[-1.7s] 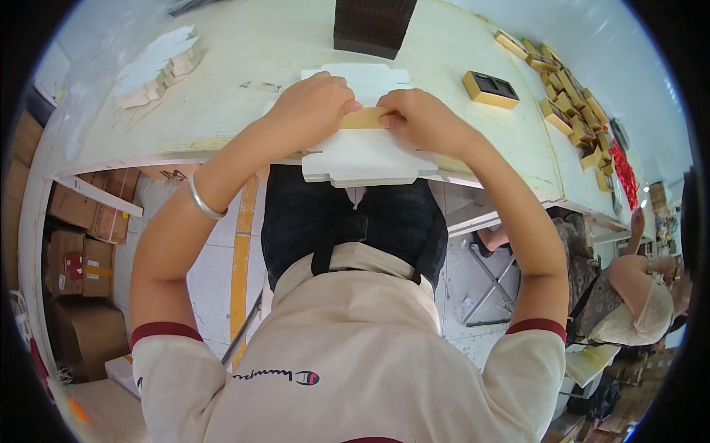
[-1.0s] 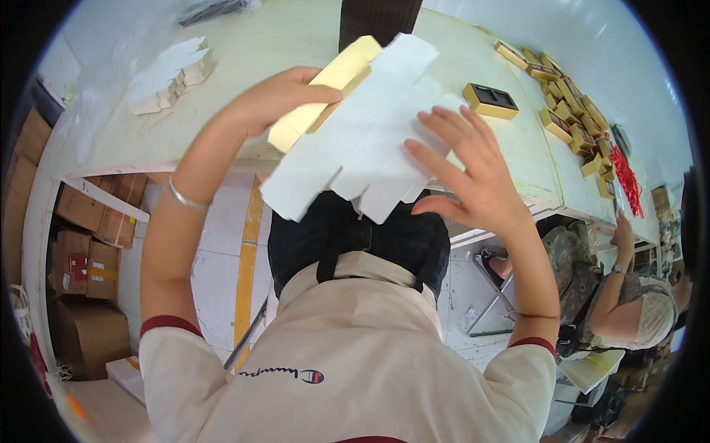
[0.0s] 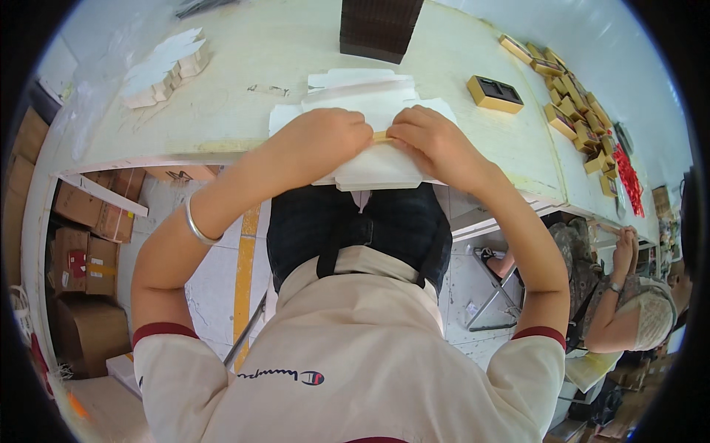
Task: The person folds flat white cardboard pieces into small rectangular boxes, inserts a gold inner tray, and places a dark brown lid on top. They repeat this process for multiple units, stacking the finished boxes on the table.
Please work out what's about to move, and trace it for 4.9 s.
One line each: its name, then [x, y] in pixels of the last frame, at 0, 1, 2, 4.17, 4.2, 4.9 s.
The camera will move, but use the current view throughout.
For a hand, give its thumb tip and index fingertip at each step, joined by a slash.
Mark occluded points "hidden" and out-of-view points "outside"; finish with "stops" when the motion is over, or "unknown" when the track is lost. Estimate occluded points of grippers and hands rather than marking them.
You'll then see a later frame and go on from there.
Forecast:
gold and white cardboard box: [375, 120] [366, 136] [371, 143] [377, 121] stops
left hand: [362, 147]/[352, 144] [338, 153]/[359, 143] [347, 168]/[340, 158] [387, 161]/[379, 148] [386, 160]/[377, 150] [370, 122]/[373, 108]
right hand: [397, 146]/[394, 137] [400, 155]/[391, 143] [413, 177]/[397, 161] [395, 160]/[389, 142] [395, 161]/[390, 139] [389, 135]/[392, 125]

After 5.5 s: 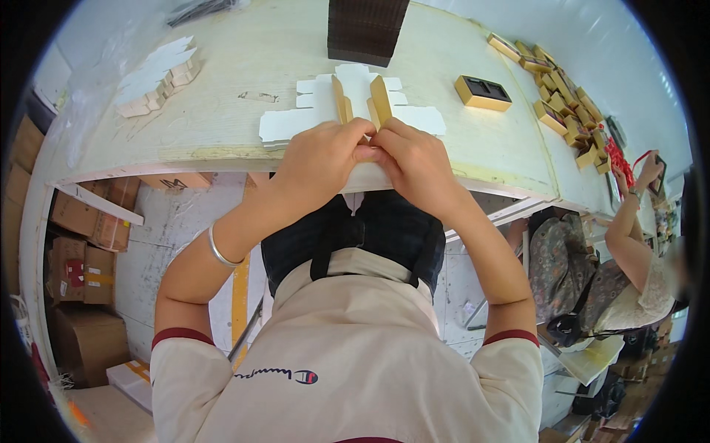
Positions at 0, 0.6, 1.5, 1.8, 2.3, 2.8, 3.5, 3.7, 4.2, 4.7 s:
gold and white cardboard box: [362, 111] [358, 119] [367, 132] [359, 115] [365, 120] [360, 118] [355, 111] [355, 107] [354, 125] [356, 131]
left hand: [371, 151]/[363, 138] [332, 144]/[333, 128] [343, 163]/[339, 144] [368, 168]/[358, 159] [365, 159]/[359, 149] [362, 139]/[360, 134] [366, 150]/[352, 146] [364, 157]/[349, 146] [327, 101]/[342, 88] [322, 107]/[329, 94]
right hand: [376, 151]/[375, 142] [407, 126]/[404, 114] [393, 161]/[390, 148] [377, 152]/[393, 148] [381, 150]/[384, 139] [377, 148]/[384, 126] [372, 152]/[371, 146] [373, 151]/[374, 148] [382, 170]/[384, 154] [347, 96]/[333, 80]

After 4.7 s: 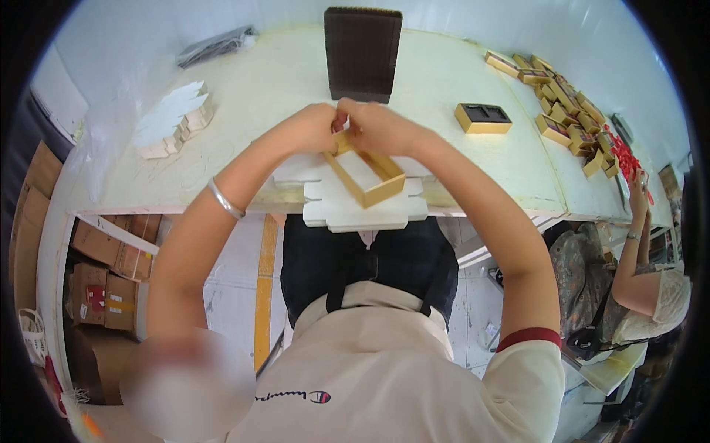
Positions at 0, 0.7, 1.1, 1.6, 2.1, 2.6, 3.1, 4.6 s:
gold and white cardboard box: [364, 169] [363, 172] [367, 168] [370, 181] [373, 193] [369, 198] [381, 198] [361, 198]
dark brown plastic insert tray: hidden [361, 10] [362, 3] [407, 134] [372, 167] [374, 171] [371, 163] [353, 165]
left hand: [331, 148]/[337, 135] [328, 186]/[362, 111] [337, 184]/[338, 142] [352, 204]/[346, 151] [348, 199]/[350, 150] [364, 203]/[357, 141] [370, 189]/[380, 139] [341, 138]/[358, 119]
right hand: [352, 137]/[338, 122] [384, 19]/[382, 11] [383, 15]/[391, 14] [418, 114]/[428, 140] [387, 146]/[394, 123] [407, 190]/[396, 168] [401, 179]/[384, 161] [345, 211]/[365, 173]

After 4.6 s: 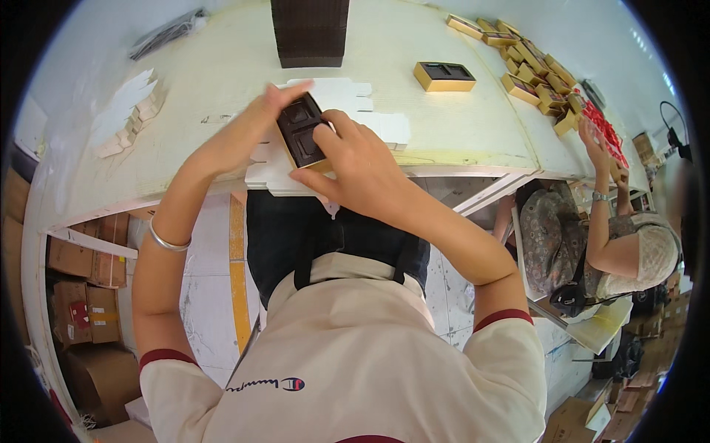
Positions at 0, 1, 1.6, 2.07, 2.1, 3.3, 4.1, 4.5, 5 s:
gold and white cardboard box: [314, 164] [457, 106] stops
dark brown plastic insert tray: [303, 130] [461, 93] stops
gold and white cardboard box: [349, 102] [323, 135] [326, 132] [318, 130] [317, 130] [312, 88] [313, 131] [309, 126] [296, 122]
left hand: [286, 101]/[307, 82] [327, 188]/[309, 144] [318, 178]/[306, 157] [306, 133]/[295, 132] [307, 132]/[296, 128] [294, 85]/[298, 85] [302, 161]/[302, 134] [306, 167]/[296, 153] [259, 78]/[250, 70]
right hand: [300, 180]/[317, 138] [377, 183]/[361, 149] [372, 161]/[364, 146] [348, 141]/[347, 129] [349, 147]/[345, 134] [302, 167]/[279, 130] [340, 144]/[333, 122] [344, 153]/[337, 142] [319, 119]/[327, 120]

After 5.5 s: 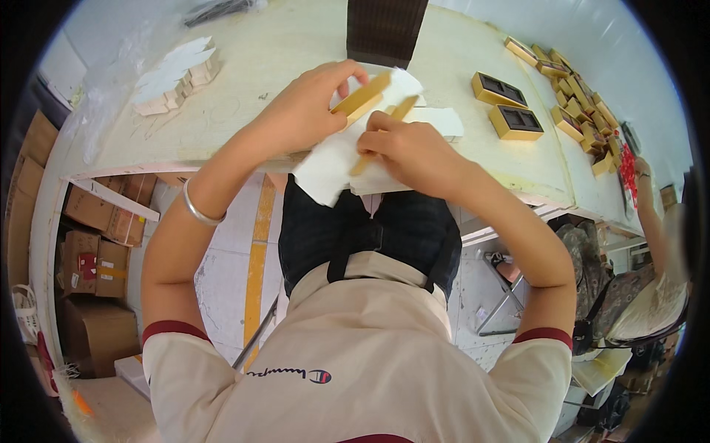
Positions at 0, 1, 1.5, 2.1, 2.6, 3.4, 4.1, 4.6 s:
gold and white cardboard box: [355, 131] [378, 145] [379, 146] [377, 145] [377, 139] [381, 128] [377, 125] [387, 109]
left hand: [339, 110]/[358, 92] [372, 185]/[362, 165] [356, 169]/[351, 161] [358, 171]/[352, 158] [386, 165]/[378, 152] [383, 148]/[372, 148] [372, 164]/[364, 151] [369, 149]/[365, 131]
right hand: [386, 155]/[372, 151] [396, 185]/[394, 175] [408, 185]/[403, 167] [388, 170]/[398, 159] [390, 157]/[396, 149] [390, 166]/[398, 144] [389, 163]/[383, 151] [405, 143]/[403, 128]

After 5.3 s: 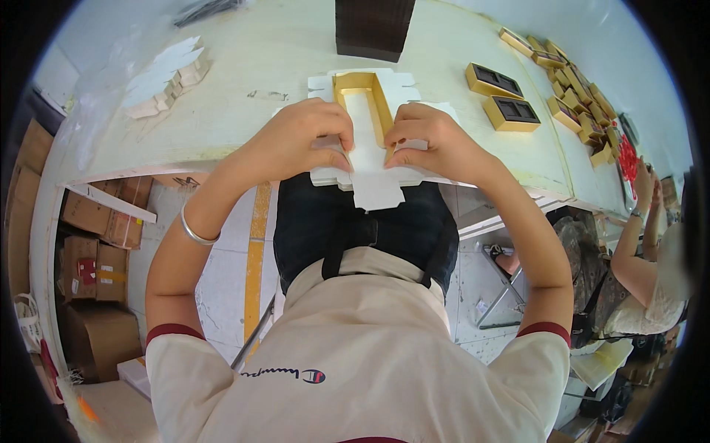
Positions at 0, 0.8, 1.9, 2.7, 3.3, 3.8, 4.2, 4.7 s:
gold and white cardboard box: [366, 127] [366, 124] [372, 110] [362, 113] [375, 113] [381, 129] [390, 146] [383, 165]
dark brown plastic insert tray: hidden hidden hidden hidden outside [422, 40] [408, 123] [384, 129]
left hand: [346, 160]/[340, 145] [372, 164]/[362, 155] [370, 130]/[363, 108] [351, 132]/[350, 85] [352, 132]/[361, 88] [354, 151]/[365, 78] [357, 152]/[380, 90] [369, 159]/[377, 98]
right hand: [393, 161]/[391, 143] [414, 188]/[392, 154] [400, 147]/[394, 141] [396, 136]/[392, 121] outside [449, 10]/[437, 19] [403, 90]/[421, 103] [417, 150]/[407, 129]

